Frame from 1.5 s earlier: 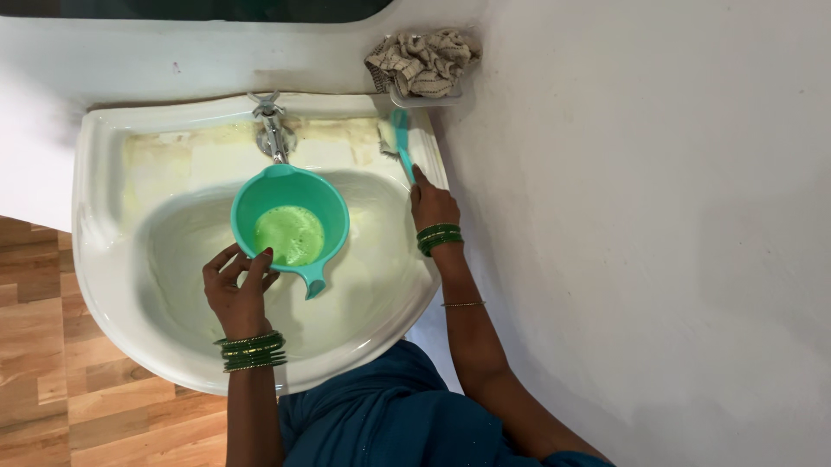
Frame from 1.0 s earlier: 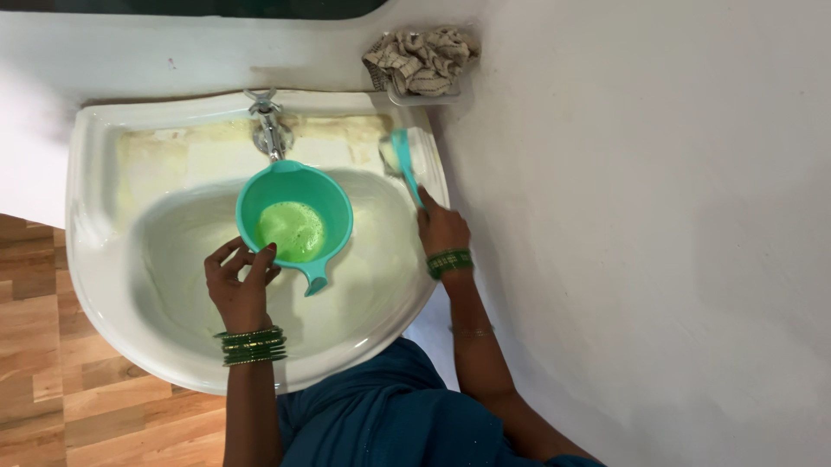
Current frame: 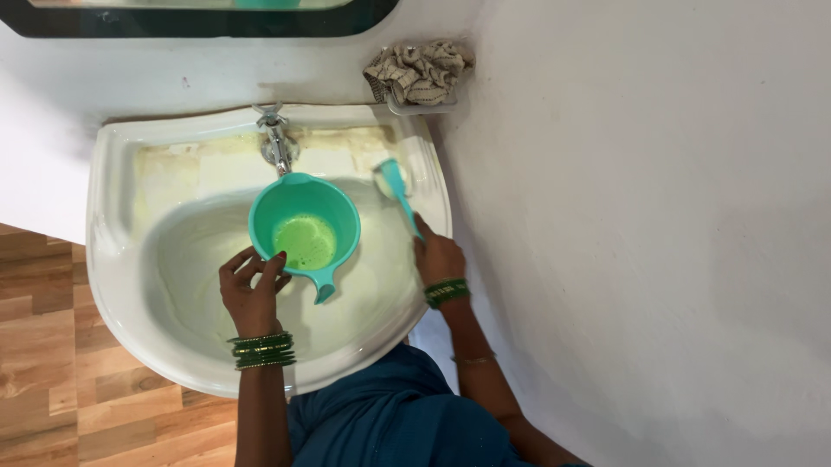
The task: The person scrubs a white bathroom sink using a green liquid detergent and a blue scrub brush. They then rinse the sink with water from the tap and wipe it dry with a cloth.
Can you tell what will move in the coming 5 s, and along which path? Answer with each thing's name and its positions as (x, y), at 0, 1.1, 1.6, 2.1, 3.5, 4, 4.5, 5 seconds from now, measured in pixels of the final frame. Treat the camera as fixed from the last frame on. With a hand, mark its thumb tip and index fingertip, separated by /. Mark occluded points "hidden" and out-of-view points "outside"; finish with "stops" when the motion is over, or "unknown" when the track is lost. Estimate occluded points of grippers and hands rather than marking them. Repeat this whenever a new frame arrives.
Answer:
teal plastic mug: (305, 228) (283, 232) (281, 235) (289, 235) (281, 237) stops
blue scrub brush: (401, 196) (381, 131) (388, 144) (326, 138) (354, 136) (410, 149) (338, 166) (365, 163)
left hand: (282, 257)/(254, 254) (265, 265)/(238, 262) (260, 268)/(229, 265) (269, 265)/(238, 261) (262, 267)/(231, 264) stops
right hand: (416, 240)/(417, 212) (418, 149)/(413, 141) (423, 161)/(416, 159) (367, 149)/(360, 144) (392, 150)/(385, 146) (447, 169)/(439, 163) (378, 182)/(372, 176) (395, 189)/(392, 177)

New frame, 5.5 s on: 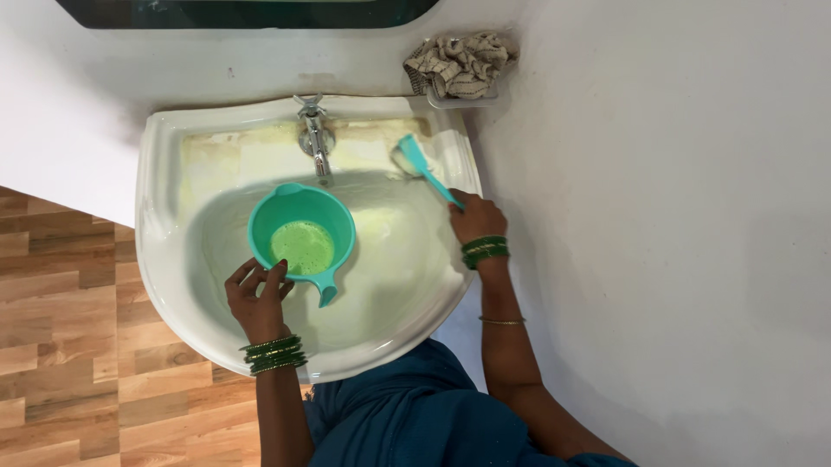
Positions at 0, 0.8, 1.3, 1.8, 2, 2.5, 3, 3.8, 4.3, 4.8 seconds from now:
teal plastic mug: (301, 235) (297, 232) (304, 236) (296, 234) (300, 235) (310, 235) (297, 238) (280, 223) stops
blue scrub brush: (428, 174) (403, 169) (434, 179) (378, 168) (432, 176) (406, 176) (393, 147) (392, 154) (392, 147) (407, 157)
left hand: (285, 266)/(255, 262) (279, 263)/(250, 260) (285, 266)/(274, 270) (274, 266)/(259, 265) (282, 267)/(257, 265) (289, 266)/(273, 266) (276, 269)/(251, 266) (253, 249)/(228, 239) stops
right hand: (454, 205)/(451, 191) (426, 202)/(425, 188) (451, 214)/(450, 198) (403, 205)/(403, 190) (452, 214)/(452, 198) (425, 212)/(426, 196) (407, 189)/(411, 173) (398, 194)/(406, 176) (392, 188)/(403, 169) (406, 190)/(414, 174)

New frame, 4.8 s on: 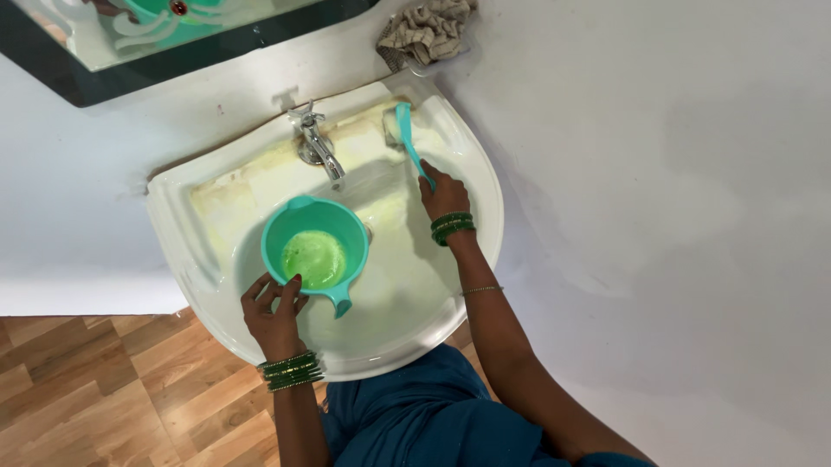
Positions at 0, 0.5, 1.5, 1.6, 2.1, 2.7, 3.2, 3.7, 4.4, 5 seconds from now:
teal plastic mug: (314, 248) (304, 244) (278, 250) (261, 253) (232, 250) (238, 251) (244, 256) (248, 253) (252, 253) (257, 253)
blue scrub brush: (412, 147) (391, 193) (362, 204) (337, 225) (388, 194) (305, 171) (311, 172) (306, 163) (327, 182) (318, 201)
left hand: (299, 280)/(270, 276) (286, 278)/(261, 277) (266, 290)/(238, 290) (251, 294)/(221, 295) (230, 300)/(196, 301) (229, 294)/(197, 295) (235, 299)/(219, 298) (237, 297)/(211, 295) (241, 296)/(230, 297) (245, 292)/(246, 300)
right hand: (421, 179)/(424, 161) (414, 229)/(413, 203) (400, 211)/(394, 198) (363, 233)/(356, 218) (415, 216)/(416, 201) (342, 209)/(327, 195) (348, 211)/(334, 183) (339, 203)/(325, 184) (360, 216)/(344, 200) (355, 230)/(348, 208)

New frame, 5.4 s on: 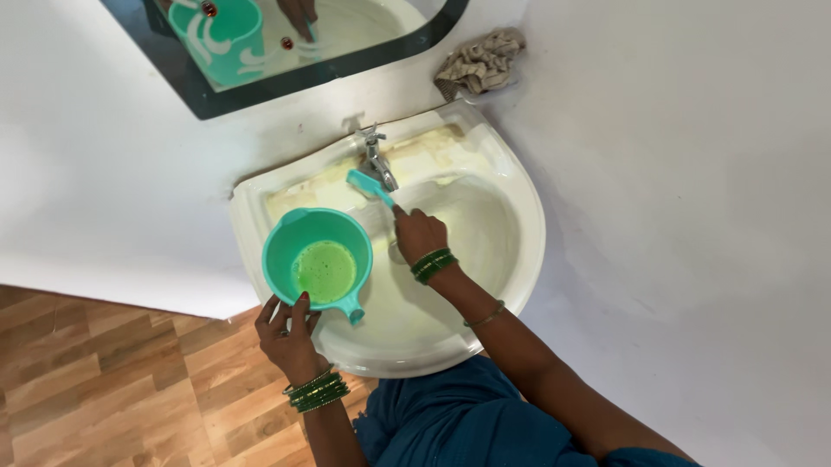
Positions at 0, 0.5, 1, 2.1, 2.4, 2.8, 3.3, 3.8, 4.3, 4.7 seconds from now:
teal plastic mug: (318, 261) (303, 262) (305, 259) (334, 251) (332, 251) (338, 252) (350, 249) (356, 248) (364, 244) (355, 257)
blue scrub brush: (378, 192) (374, 194) (373, 192) (431, 191) (455, 165) (429, 163) (462, 150) (495, 167) (476, 152) (495, 226)
left hand: (303, 296)/(299, 300) (292, 299)/(291, 307) (293, 296)/(294, 302) (321, 287)/(296, 284) (319, 287)/(298, 285) (322, 284)/(319, 293) (334, 282)/(332, 293) (342, 282)/(314, 278) (348, 279)/(325, 277) (346, 294)/(328, 297)
right hand: (397, 221)/(394, 207) (397, 219)/(393, 208) (397, 218)/(393, 209) (445, 220)/(446, 204) (463, 194)/(464, 179) (446, 189)/(445, 175) (472, 182)/(472, 166) (510, 199)/(510, 180) (494, 185)/(493, 168) (518, 245)/(514, 232)

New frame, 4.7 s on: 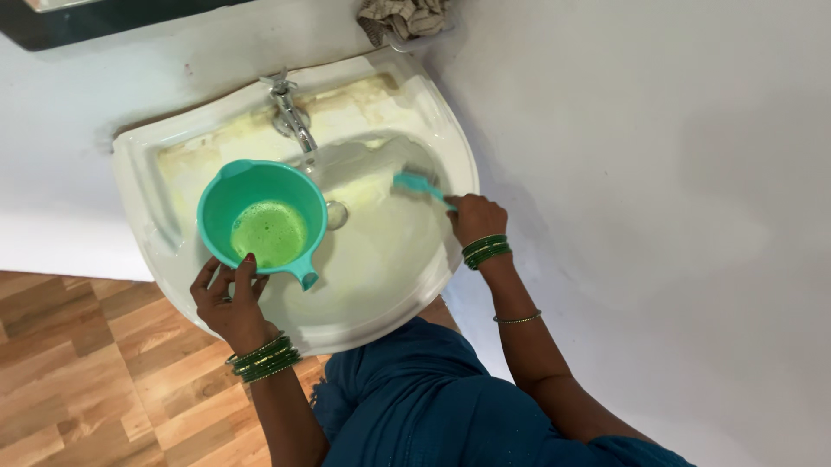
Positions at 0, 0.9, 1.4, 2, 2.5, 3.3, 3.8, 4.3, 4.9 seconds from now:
teal plastic mug: (262, 218) (243, 278) (267, 259) (256, 229) (176, 158) (131, 158) stops
blue scrub brush: (426, 189) (389, 247) (348, 223) (269, 247) (213, 145) (159, 125) stops
chrome cross tap handle: (278, 83) (278, 83) (278, 83) (278, 83) (267, 82) (255, 78) (259, 93) stops
left hand: (252, 259)/(232, 262) (248, 326)/(241, 331) (254, 300)/(233, 310) (230, 265)/(208, 267) (159, 195)/(121, 200) (232, 203)/(227, 205) (279, 187)/(273, 184) (271, 102)/(259, 93) (279, 104)/(256, 97)
right hand: (448, 211)/(446, 196) (420, 228)/(417, 222) (372, 230)/(367, 224) (290, 251)/(294, 233) (265, 91)/(286, 66) (276, 88)/(251, 69) (315, 176)/(301, 179) stops

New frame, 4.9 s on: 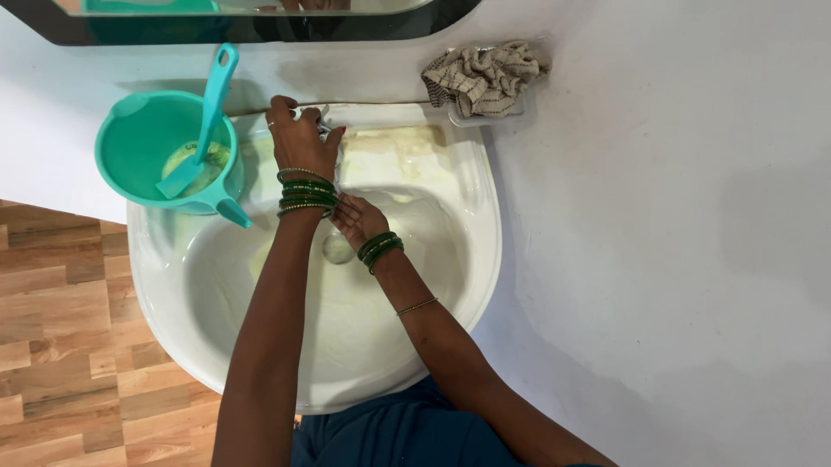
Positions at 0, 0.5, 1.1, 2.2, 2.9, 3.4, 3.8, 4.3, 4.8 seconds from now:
beige checked cloth: (482, 79) (482, 79) (482, 79) (483, 115) (457, 234) (469, 235) (472, 212) (443, 157) (418, 141)
chrome cross tap handle: (321, 122) (321, 119) (322, 120) (344, 141) stops
left hand: (339, 134)/(319, 123) (344, 137)/(323, 128) (320, 137)/(329, 129) (381, 236)/(371, 208) (417, 251)/(411, 245) (443, 244)/(441, 227) (457, 233)/(451, 210) (458, 203)/(456, 164) (461, 188)/(451, 140)
right hand: (352, 196)/(341, 196) (351, 185)/(344, 188) (355, 205)/(349, 214) (523, 138)/(528, 125) (508, 239)/(512, 233) (506, 260)/(534, 245) (500, 228)/(523, 206) (443, 170)/(484, 126) (449, 130)/(462, 119)

